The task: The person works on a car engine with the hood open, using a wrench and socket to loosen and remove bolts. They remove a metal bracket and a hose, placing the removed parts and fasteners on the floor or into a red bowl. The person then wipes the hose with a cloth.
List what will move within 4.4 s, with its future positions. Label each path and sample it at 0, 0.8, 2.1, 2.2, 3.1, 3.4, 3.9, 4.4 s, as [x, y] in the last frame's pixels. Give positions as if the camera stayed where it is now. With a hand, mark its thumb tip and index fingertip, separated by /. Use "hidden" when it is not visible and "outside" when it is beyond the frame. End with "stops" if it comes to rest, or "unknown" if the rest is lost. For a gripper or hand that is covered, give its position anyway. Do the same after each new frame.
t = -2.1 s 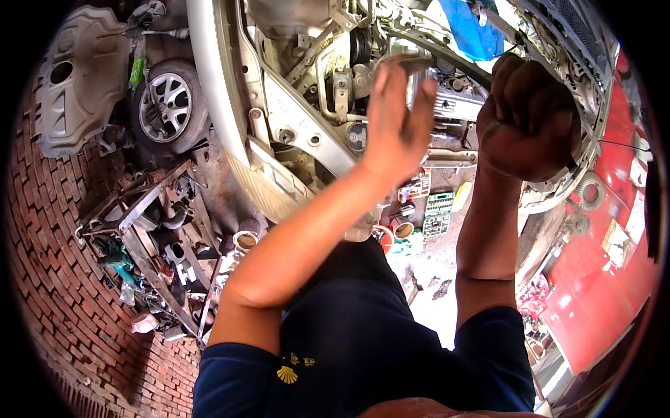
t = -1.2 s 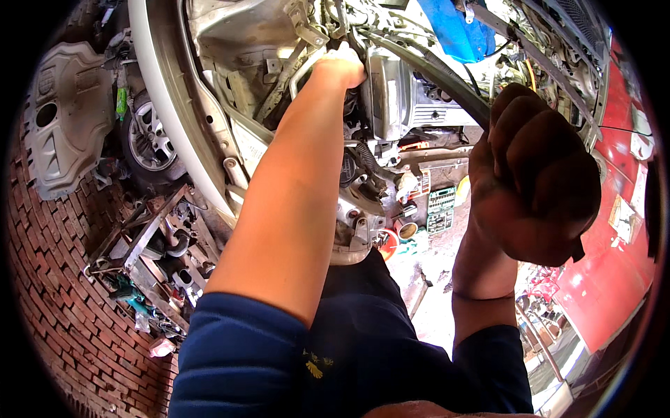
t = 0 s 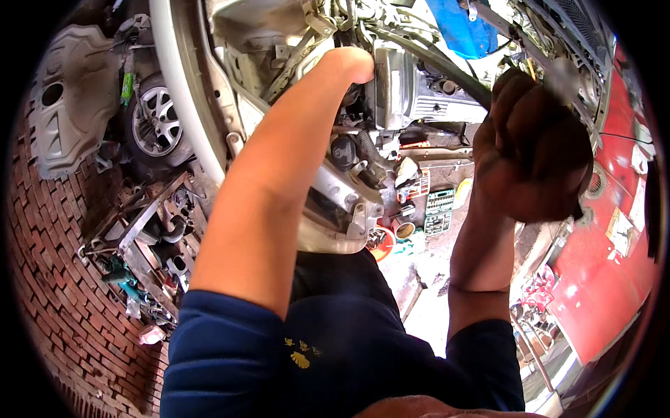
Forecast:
long curved steel pry bar: [456, 75] [477, 97] stops
small steel wrench: hidden hidden hidden hidden hidden hidden [308, 265] [305, 237]
left hand: [362, 76]/[360, 71] [246, 305]/[240, 290] [218, 323]/[219, 321] [228, 327]/[230, 325] [221, 332]/[215, 326] [223, 344]/[220, 336] [218, 358]/[217, 355] [238, 383]/[234, 382]
right hand: [584, 170]/[533, 165] [558, 256]/[567, 230] [277, 296]/[278, 283] [302, 290]/[303, 281] [368, 319]/[366, 317] [351, 328]/[349, 328] [313, 288]/[316, 284] [294, 228]/[291, 226]

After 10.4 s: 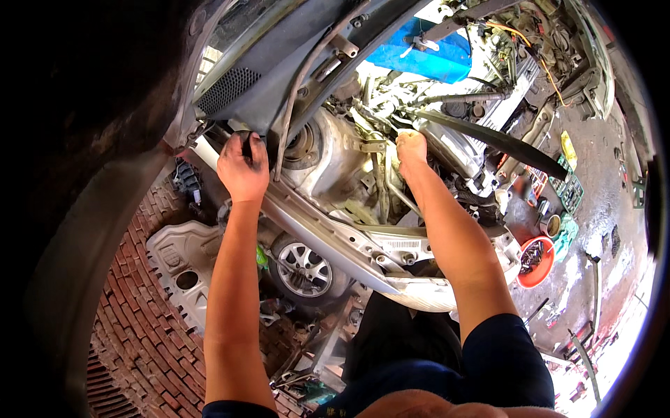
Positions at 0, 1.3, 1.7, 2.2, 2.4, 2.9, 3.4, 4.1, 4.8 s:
small steel wrench: [396, 130] [401, 131] [396, 133] [381, 123] [395, 124] [379, 117] [367, 118] stops
left hand: [254, 136]/[250, 140] [257, 134]/[251, 142] [256, 137]/[251, 142] [235, 131]/[230, 137] [259, 118]/[244, 117] [233, 122]/[211, 122] [216, 130]/[203, 130] [232, 125]/[217, 125] [227, 130]/[215, 128]
right hand: [398, 137]/[396, 142] [400, 139]/[402, 143] [398, 141]/[400, 144] [372, 136]/[375, 138] [389, 131]/[386, 133] [373, 125]/[372, 125] [363, 153]/[359, 143] [372, 143]/[369, 140] [368, 126]/[368, 128]

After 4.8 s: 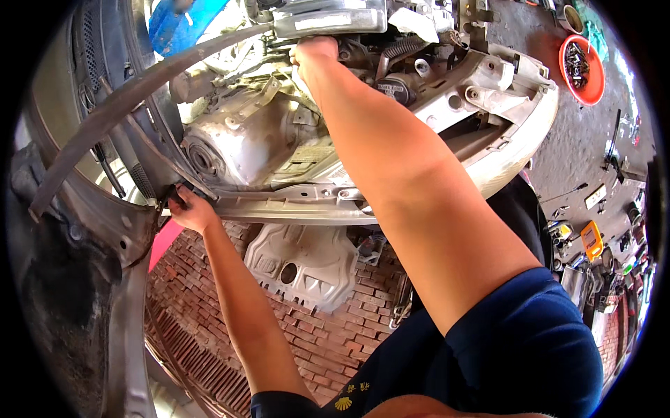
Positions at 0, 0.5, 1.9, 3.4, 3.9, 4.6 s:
small steel wrench: [288, 46] [285, 47] [309, 38] [297, 40] [274, 52] [299, 42]
right hand: [295, 54]/[296, 55] [299, 51]/[299, 52] [306, 48]/[307, 45] [305, 56]/[302, 57] [286, 83]/[281, 78] [307, 50]/[308, 51]

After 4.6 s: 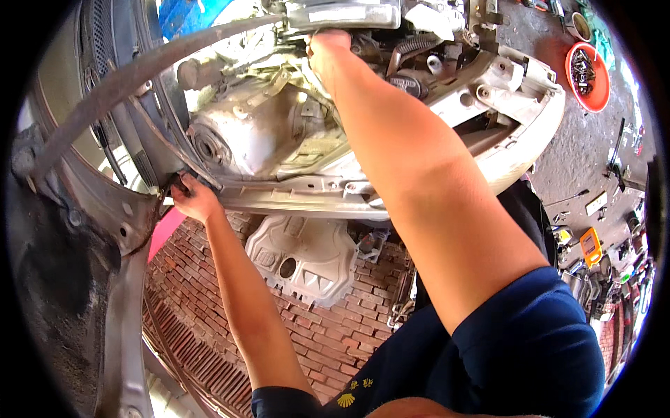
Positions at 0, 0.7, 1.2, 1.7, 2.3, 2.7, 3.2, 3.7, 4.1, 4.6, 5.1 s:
small steel wrench: [305, 38] [288, 41] [285, 43] [312, 33] [285, 45] [277, 47] [322, 28] [294, 44] [320, 34] [300, 45] [296, 44]
right hand: [313, 46]/[313, 47] [298, 68]/[294, 66] [295, 67]/[296, 62] [319, 31]/[321, 28] [300, 72]/[296, 71] [290, 75]/[287, 67] [317, 49]/[319, 51] [307, 41]/[304, 42] [325, 34]/[324, 34] [302, 50]/[309, 49] [309, 40]/[300, 46]

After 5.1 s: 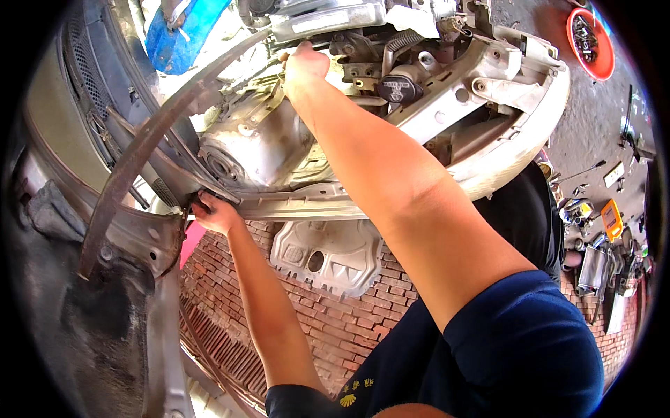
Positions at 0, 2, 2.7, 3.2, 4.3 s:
small steel wrench: [287, 53] [262, 74] [265, 66] [268, 62] hidden
left hand: [200, 193]/[197, 198] [201, 195]/[200, 198] [200, 193]/[197, 198] [201, 195]/[199, 199] [278, 96]/[275, 88]
right hand: [299, 48]/[292, 55] [287, 54]/[286, 54] [264, 73]/[261, 65] [266, 70]/[259, 68] [533, 51]/[539, 25]

